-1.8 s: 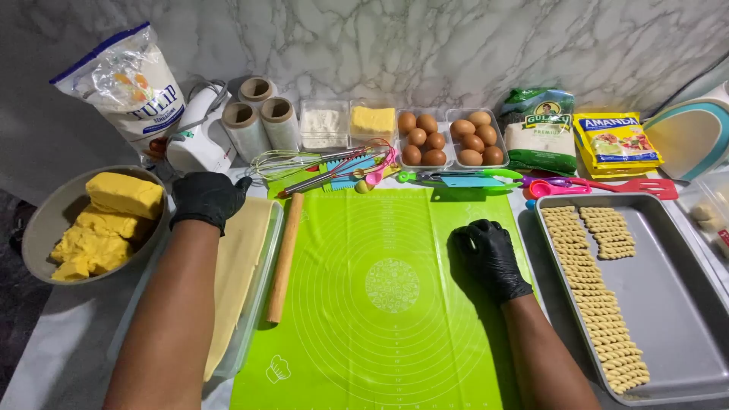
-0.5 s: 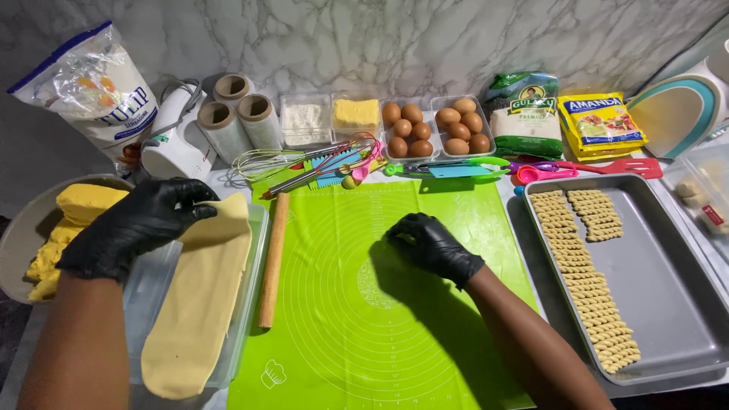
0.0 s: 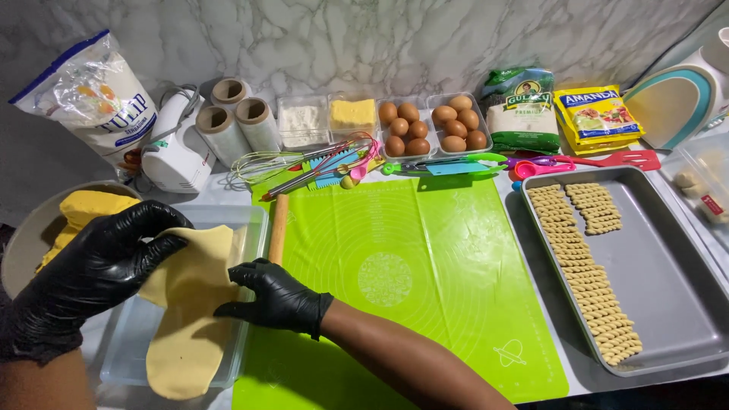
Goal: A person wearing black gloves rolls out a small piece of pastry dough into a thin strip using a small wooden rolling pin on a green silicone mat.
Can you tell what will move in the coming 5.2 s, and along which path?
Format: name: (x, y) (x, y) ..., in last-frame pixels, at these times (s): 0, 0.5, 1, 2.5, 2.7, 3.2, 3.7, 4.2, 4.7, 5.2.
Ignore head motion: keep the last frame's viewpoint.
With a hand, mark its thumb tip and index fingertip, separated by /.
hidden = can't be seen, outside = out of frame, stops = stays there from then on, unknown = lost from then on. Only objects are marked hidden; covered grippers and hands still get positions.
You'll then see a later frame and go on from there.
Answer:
pale pastry dough sheet: (191, 305) (127, 305) (215, 230) (386, 290) (386, 287) (386, 284) (387, 281) (389, 292) stops
right hand: (218, 313)/(231, 288) (195, 330)/(185, 276) (293, 324)/(282, 301) (404, 342)/(403, 303) (415, 365)/(430, 306) (396, 383)/(392, 371) (406, 383)/(400, 375) (405, 372)/(405, 375) (417, 286)/(415, 285) (421, 276)/(417, 269)

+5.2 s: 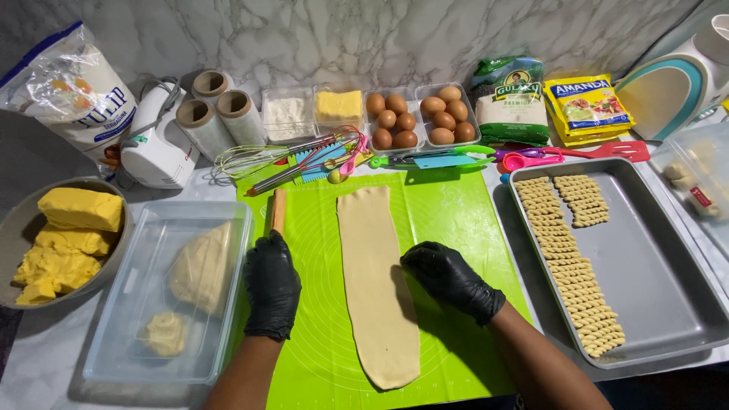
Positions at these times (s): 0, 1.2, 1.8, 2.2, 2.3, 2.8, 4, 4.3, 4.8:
pale pastry dough sheet: (376, 282) (377, 289) (377, 295) (378, 303) (378, 305) (380, 313) (383, 334) (385, 353) (387, 370)
left hand: (284, 259)/(277, 242) (350, 213)/(348, 205) (351, 224)/(349, 219) (349, 234)/(349, 232) (351, 241)/(349, 235) (355, 262)/(353, 252) (359, 324)/(357, 311) (365, 346)/(360, 338) (368, 382)/(366, 359)
right hand: (409, 268)/(404, 261) (377, 206)/(379, 199) (377, 222)/(378, 215) (382, 232)/(383, 226) (383, 238)/(385, 232) (388, 255)/(388, 246) (403, 322)/(396, 302) (404, 351)/(402, 336) (406, 386)/(398, 354)

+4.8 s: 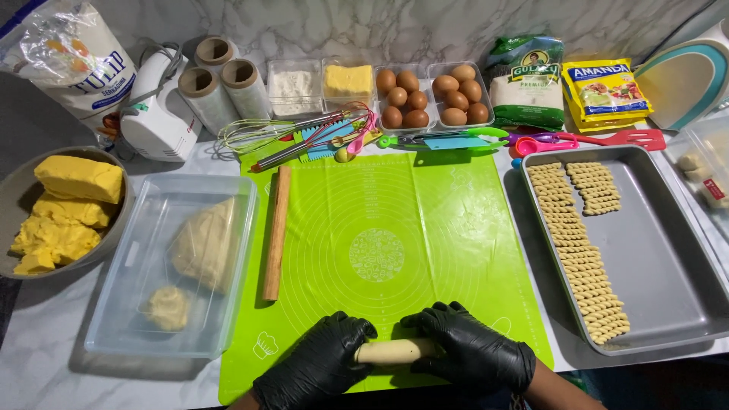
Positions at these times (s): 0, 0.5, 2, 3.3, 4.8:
pale pastry dough sheet: (393, 352) (394, 280) (388, 250) (382, 253) (382, 253)
small wooden rolling pin: (277, 232) (277, 232) (326, 223) (384, 235) (387, 264)
left hand: (373, 363)/(373, 340) (360, 258)/(392, 235) (335, 231)/(327, 201) (364, 218)/(359, 198) (367, 231)/(356, 199)
right hand: (412, 367)/(404, 337) (395, 305)/(406, 272) (370, 269)/(394, 238) (405, 232)/(404, 201) (416, 243)/(417, 218)

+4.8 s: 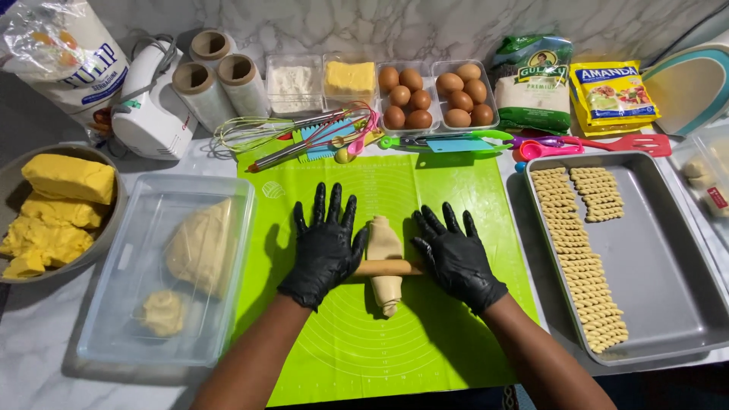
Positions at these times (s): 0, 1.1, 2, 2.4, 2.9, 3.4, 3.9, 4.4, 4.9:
small wooden rolling pin: (385, 268) (388, 311) (391, 323) (391, 302) (390, 269) (387, 241) (384, 218) (381, 204) (381, 199)
left hand: (365, 231)/(354, 197) (364, 298)/(354, 256) (370, 316)/(359, 270) (376, 297)/(364, 252) (377, 256)/(362, 216) (371, 215)/(358, 180) (371, 188)/(358, 153) (369, 186)/(358, 154) (370, 190)/(364, 154)
right hand: (414, 244)/(416, 218) (418, 301)/(418, 261) (421, 321)/(424, 280) (415, 297)/(418, 253) (414, 256)/(415, 214) (412, 216)/(413, 180) (405, 193)/(410, 159) (397, 186)/(401, 150) (397, 201)/(396, 165)

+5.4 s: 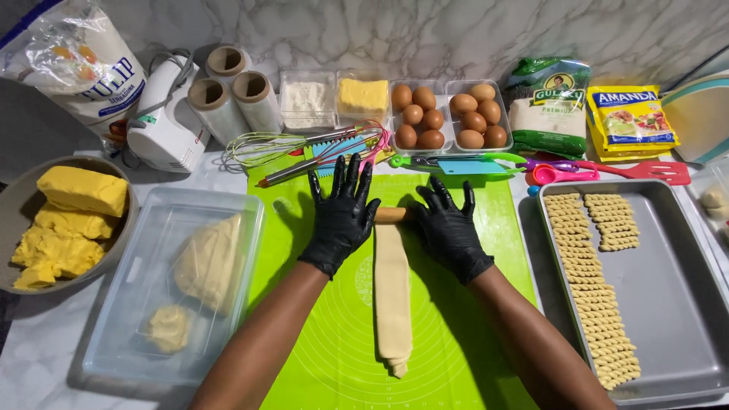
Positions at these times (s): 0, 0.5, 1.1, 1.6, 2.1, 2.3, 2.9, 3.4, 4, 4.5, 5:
pale pastry dough sheet: (392, 290) (393, 287) (392, 295) (388, 267) (380, 276) (389, 268) (393, 253) (392, 257) (377, 271) stops
small wooden rolling pin: (391, 214) (454, 213) (471, 225) (471, 225) (471, 225) (471, 225) (471, 225) (471, 225) (468, 219) (378, 303) (377, 277)
left hand: (376, 200)/(372, 166) (383, 223)/(374, 203) (400, 232)/(393, 223) (375, 222)/(378, 216) (349, 303)/(355, 298) (363, 289)/(370, 282) (402, 232)/(402, 217) (401, 240)/(400, 233) (369, 247)/(362, 243) (360, 283)/(354, 250) (364, 246)/(353, 211)
right hand: (412, 222)/(412, 205) (468, 241)/(470, 218) (395, 268)/(403, 240) (384, 307)/(383, 294) (406, 273)/(403, 258) (418, 255)/(419, 223) (410, 239)/(406, 224) (403, 255)/(413, 214) (473, 236)/(476, 210) (400, 305)/(388, 288) (401, 259)/(400, 225)

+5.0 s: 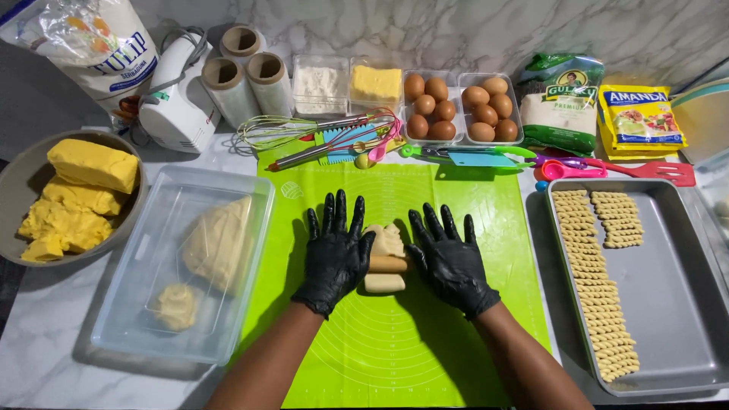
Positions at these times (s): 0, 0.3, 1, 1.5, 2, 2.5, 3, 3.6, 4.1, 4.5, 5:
small wooden rolling pin: (387, 263) (390, 263) (388, 240) (389, 218) (390, 231) (386, 246) (388, 254) (389, 265) (390, 292) (393, 306) (393, 324)
left hand: (373, 233)/(364, 197) (374, 241)/(367, 200) (376, 217)/(368, 180) (380, 184)/(369, 153) (378, 212)/(366, 178) (372, 223)/(366, 190) (373, 219)/(366, 184) (372, 220)/(361, 187) (377, 264)/(364, 237) (372, 292)/(363, 254) (374, 322)/(363, 281)
right hand: (409, 247)/(410, 214) (414, 248)/(417, 212) (409, 226)/(410, 187) (404, 193)/(409, 157) (410, 221)/(417, 185) (412, 231)/(417, 196) (411, 226)/(417, 194) (411, 232)/(420, 200) (415, 277)/(417, 241) (414, 303)/(419, 265) (419, 328)/(424, 292)

